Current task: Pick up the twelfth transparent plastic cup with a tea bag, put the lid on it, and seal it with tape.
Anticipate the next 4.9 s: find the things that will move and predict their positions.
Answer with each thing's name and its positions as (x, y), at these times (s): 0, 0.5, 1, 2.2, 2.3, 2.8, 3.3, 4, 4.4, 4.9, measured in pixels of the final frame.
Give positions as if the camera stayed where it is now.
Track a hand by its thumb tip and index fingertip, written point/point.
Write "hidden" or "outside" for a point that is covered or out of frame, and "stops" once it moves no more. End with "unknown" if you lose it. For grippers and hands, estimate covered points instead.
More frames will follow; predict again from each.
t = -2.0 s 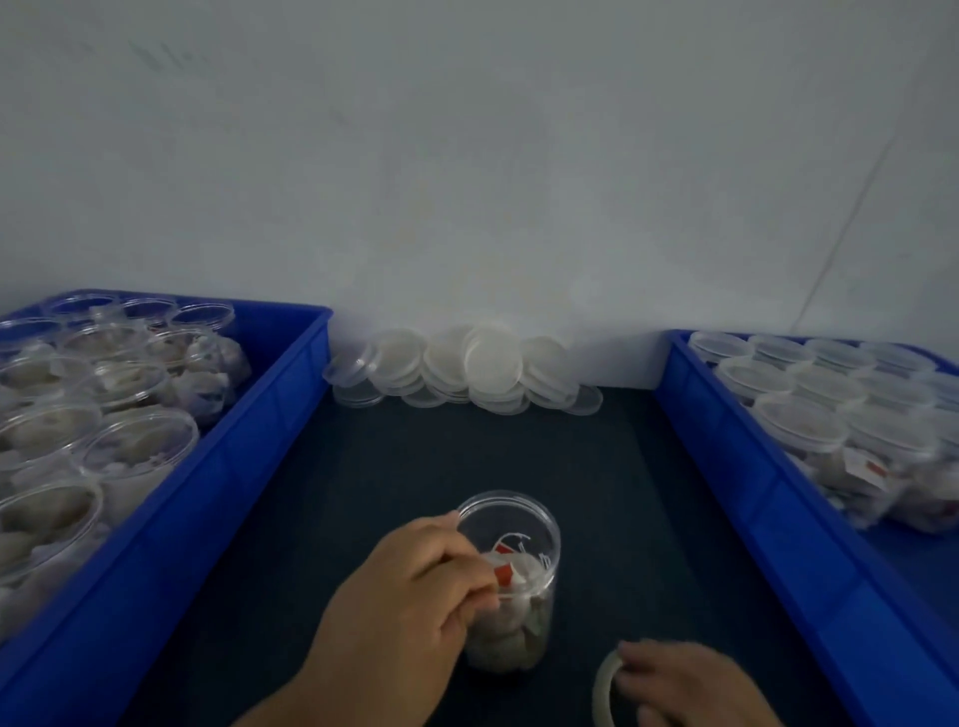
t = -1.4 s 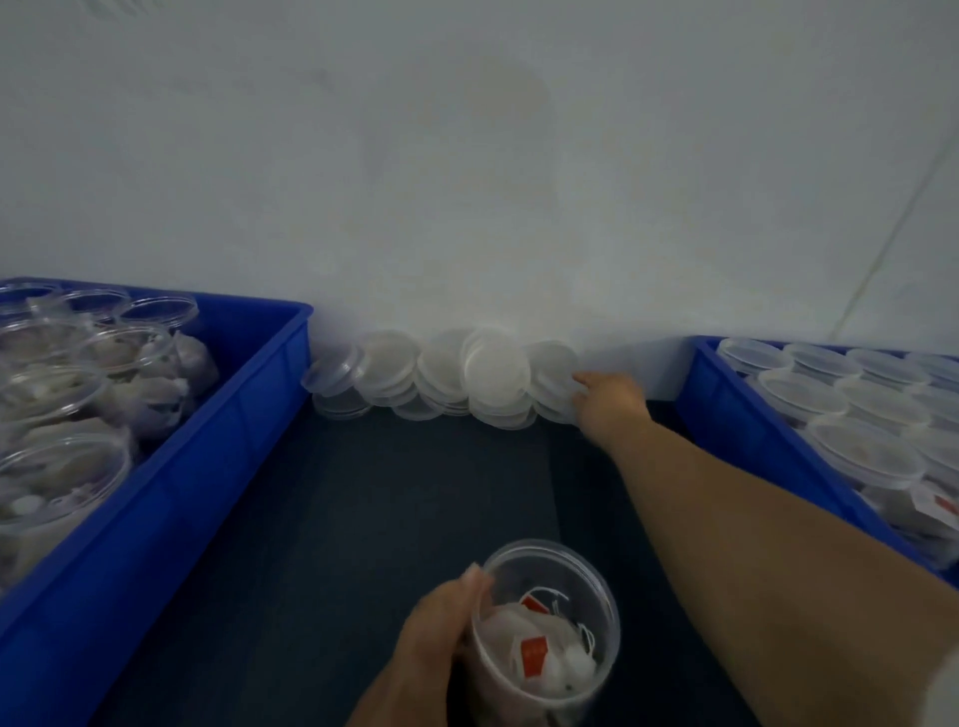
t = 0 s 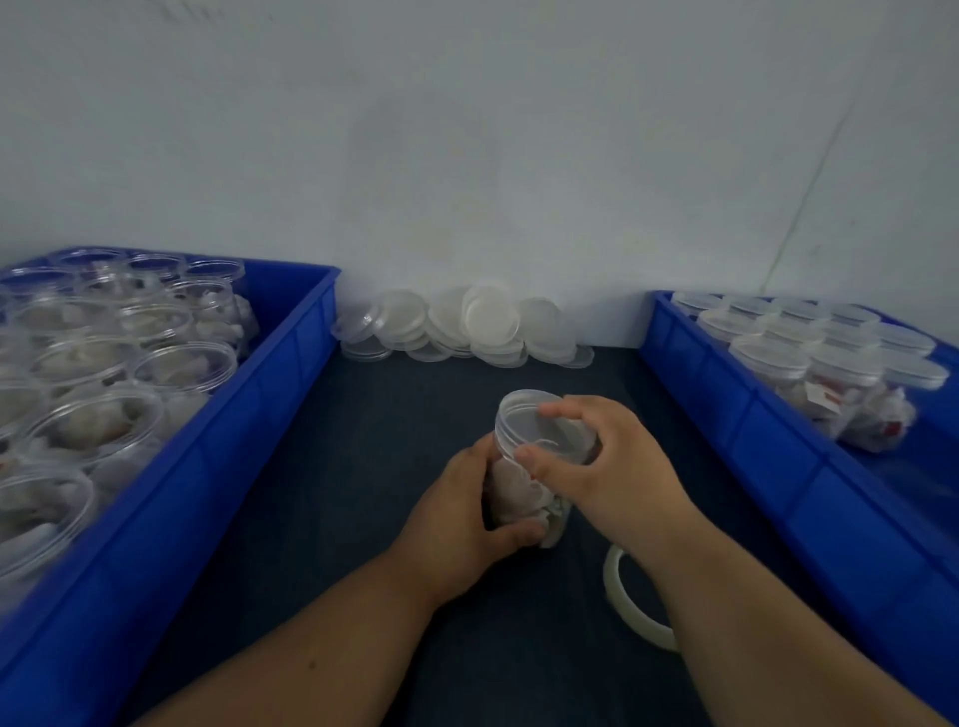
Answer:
clear plastic cup with tea bags: (530, 483) (535, 481) (526, 485) (532, 482) (533, 482) (535, 484) (533, 482) (536, 491) (530, 490) (531, 508)
translucent round plastic lid: (545, 426) (543, 428) (542, 428) (545, 430) (544, 430) (545, 431) (543, 429) (541, 438) (542, 440) (534, 457)
left hand: (548, 532)/(526, 441) (542, 530)/(519, 433) (545, 529)/(523, 439) (542, 530)/(521, 439) (542, 530)/(523, 439) (542, 530)/(522, 439) (542, 531)/(520, 439) (550, 551)/(523, 438) (564, 547)/(524, 444) (559, 585)/(504, 475)
right hand: (514, 456)/(528, 412) (528, 473)/(532, 416) (505, 462)/(536, 417) (511, 466)/(558, 381) (506, 468)/(556, 376) (520, 473)/(560, 371) (537, 466)/(569, 371) (519, 479)/(504, 391) (502, 463)/(527, 390) (626, 620)/(640, 591)

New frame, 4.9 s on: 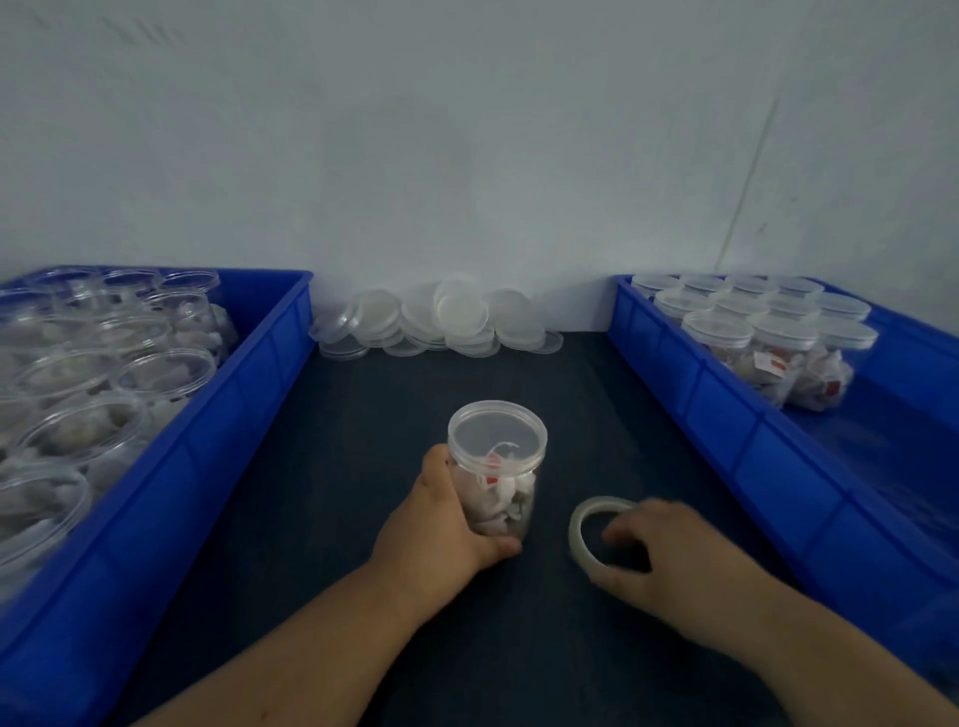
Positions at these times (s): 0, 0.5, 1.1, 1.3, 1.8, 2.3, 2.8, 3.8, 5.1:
clear plastic cup with tea bags: (496, 480) (489, 505) (496, 488) (496, 488) (495, 489) (506, 538) (515, 561) (515, 599) (504, 620)
translucent round plastic lid: (498, 433) (492, 450) (497, 447) (497, 447) (495, 440) (499, 436) (514, 460) (510, 485) (498, 495)
roll of clear tape: (620, 543) (593, 499) (643, 532) (609, 577) (629, 454) (634, 445) (645, 477) (639, 457) (638, 507)
left hand: (524, 545)/(470, 450) (555, 542)/(542, 436) (548, 565)/(548, 564) (529, 563)/(532, 558) (534, 514)/(445, 373) (535, 488)/(460, 361) (577, 542)/(501, 431) (576, 532)/(487, 437) (524, 518)/(489, 462)
right hand: (583, 570)/(598, 546) (570, 571)/(581, 560) (561, 575)/(565, 452) (576, 554)/(548, 535) (579, 479)/(570, 475) (582, 469)/(587, 481) (577, 494)/(582, 504) (596, 499)/(612, 509) (606, 504)/(572, 456)

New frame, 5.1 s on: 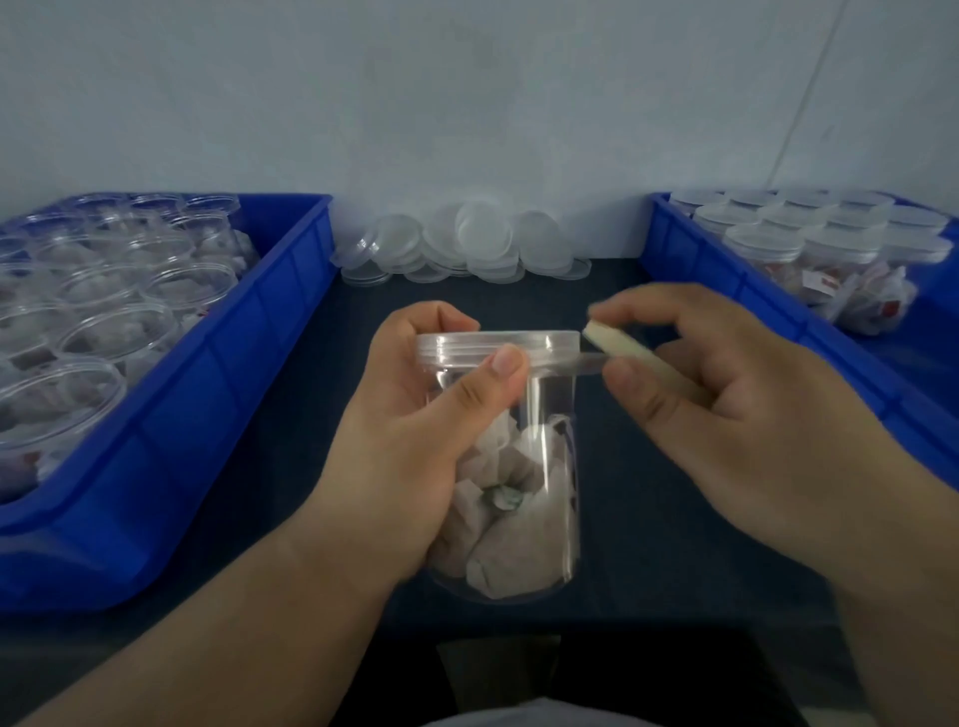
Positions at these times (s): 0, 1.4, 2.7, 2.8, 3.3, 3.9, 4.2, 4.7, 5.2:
clear plastic cup with tea bags: (503, 471) (526, 481) (531, 478) (523, 475) (536, 490) (548, 472) (537, 480) (535, 496) (552, 477)
translucent round plastic lid: (499, 348) (517, 357) (527, 358) (511, 351) (529, 359) (556, 350) (532, 362) (523, 362) (551, 365)
roll of clear tape: (652, 367) (667, 388) (672, 383) (661, 368) (678, 357) (699, 379) (677, 388) (692, 373) (699, 380)
left hand: (527, 376)/(495, 331) (528, 380)/(509, 337) (542, 382)/(542, 360) (519, 357)/(544, 374) (511, 351)/(558, 376) (492, 356)/(512, 314) (569, 427)/(521, 342) (518, 399)/(507, 348) (544, 398)/(522, 329)
right hand: (616, 361)/(583, 321) (642, 374)/(601, 287) (617, 379)/(589, 281) (661, 367)/(618, 266) (637, 357)/(628, 257) (639, 354)/(625, 255) (632, 368)/(604, 260) (650, 369)/(625, 260) (638, 356)/(634, 239)

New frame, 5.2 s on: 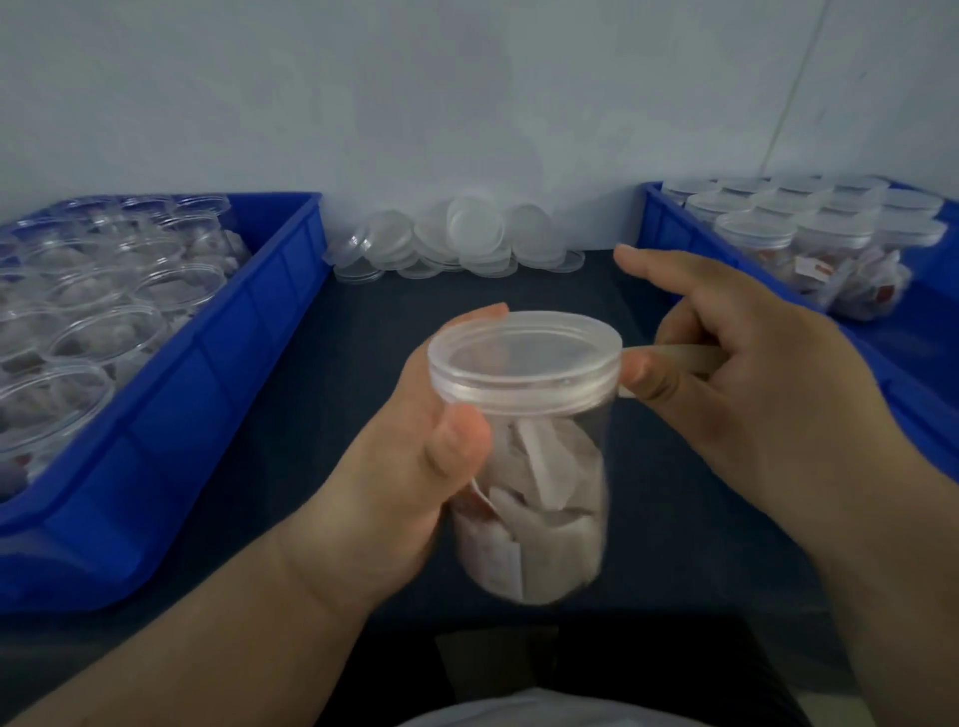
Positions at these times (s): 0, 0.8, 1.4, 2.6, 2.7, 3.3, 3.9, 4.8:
clear plastic cup with tea bags: (527, 468) (488, 479) (516, 487) (510, 491) (508, 494) (509, 481) (487, 493) (488, 487)
translucent round plastic lid: (524, 355) (489, 357) (521, 356) (501, 362) (500, 361) (507, 372) (490, 391) (500, 405)
roll of clear tape: (674, 367) (650, 403) (666, 373) (661, 365) (658, 364) (641, 393) (627, 414) (628, 428)
left hand: (510, 388)/(503, 321) (480, 377)/(516, 371) (474, 356)/(542, 355) (485, 390)/(517, 354) (477, 380)/(522, 353) (537, 422)/(500, 341) (544, 419)/(485, 317) (578, 484)/(506, 345)
right hand: (611, 344)/(609, 227) (657, 330)/(611, 273) (609, 340)/(587, 261) (609, 363)/(586, 253) (598, 351)/(586, 249) (574, 390)/(563, 295) (600, 415)/(551, 306) (568, 433)/(557, 415)

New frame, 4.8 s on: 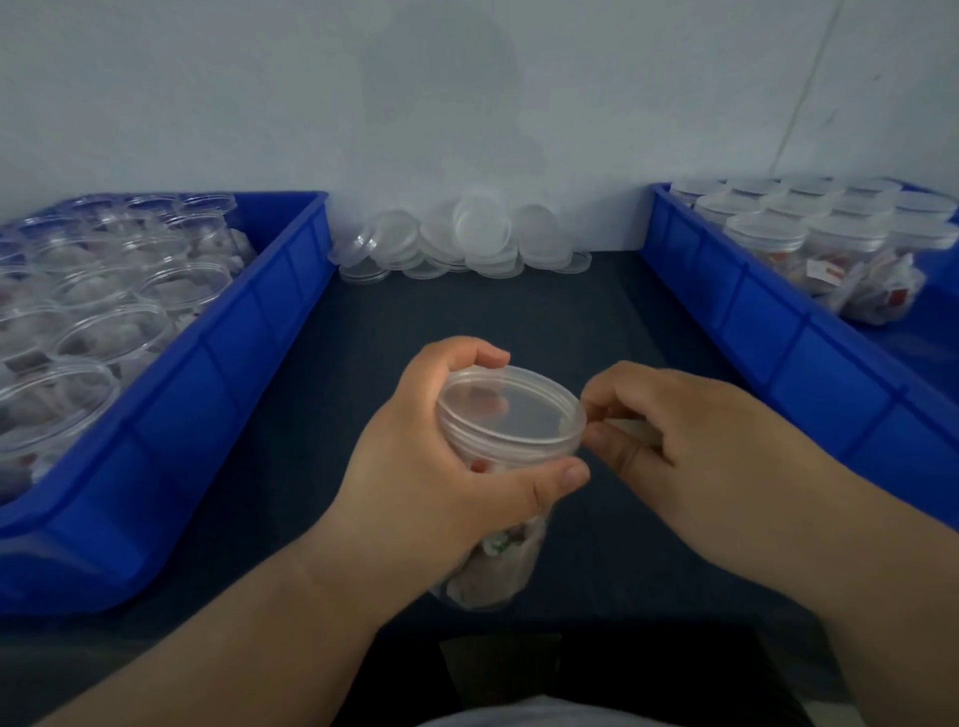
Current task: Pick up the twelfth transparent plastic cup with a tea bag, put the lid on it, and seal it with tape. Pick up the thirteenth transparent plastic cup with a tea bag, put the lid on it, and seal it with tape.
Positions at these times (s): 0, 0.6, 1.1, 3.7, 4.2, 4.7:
clear plastic cup with tea bags: (499, 495) (501, 480) (477, 421) (800, 258) (720, 198) (720, 198)
translucent round plastic lid: (511, 411) (495, 387) (449, 312) (803, 231) (718, 173) (718, 173)
roll of clear tape: (641, 435) (639, 429) (666, 331) (623, 453) stops
left hand: (592, 493)/(517, 349) (602, 443)/(499, 360) (519, 364)/(460, 300) (433, 459)/(443, 425) unknown
right hand: (580, 440)/(568, 420) (584, 401)/(569, 407) (645, 272)/(627, 307) (776, 291)/(813, 247) unknown

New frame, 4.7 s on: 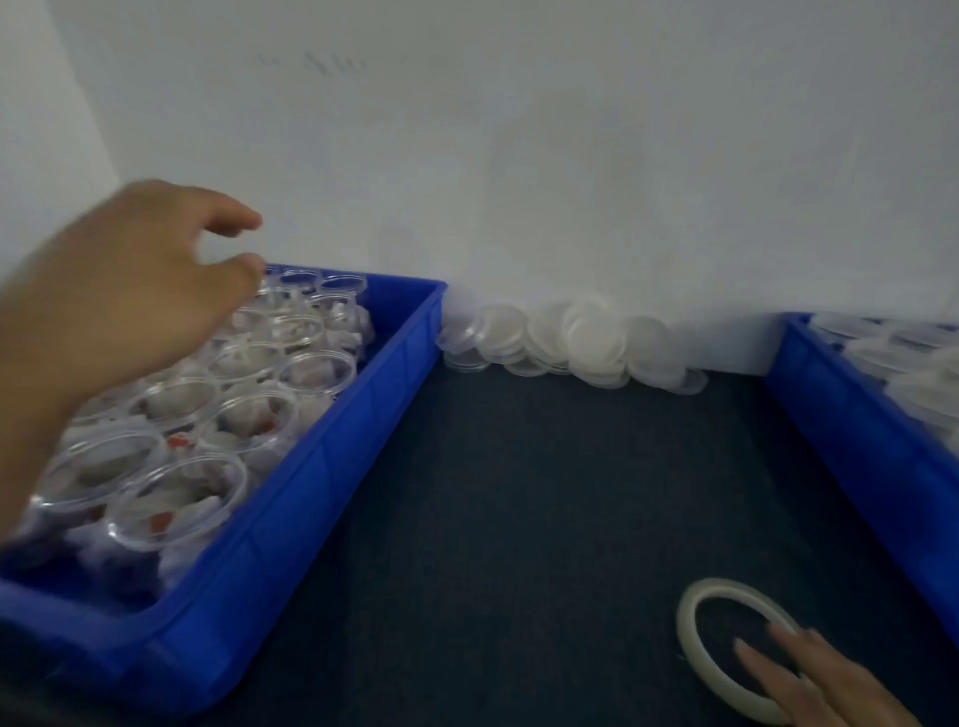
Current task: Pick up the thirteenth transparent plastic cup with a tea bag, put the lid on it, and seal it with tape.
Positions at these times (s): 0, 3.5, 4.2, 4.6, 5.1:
clear plastic cup with tea bags: (315, 390) hidden (606, 546) stops
translucent round plastic lid: (656, 355) hidden (630, 471) (635, 468) (630, 478)

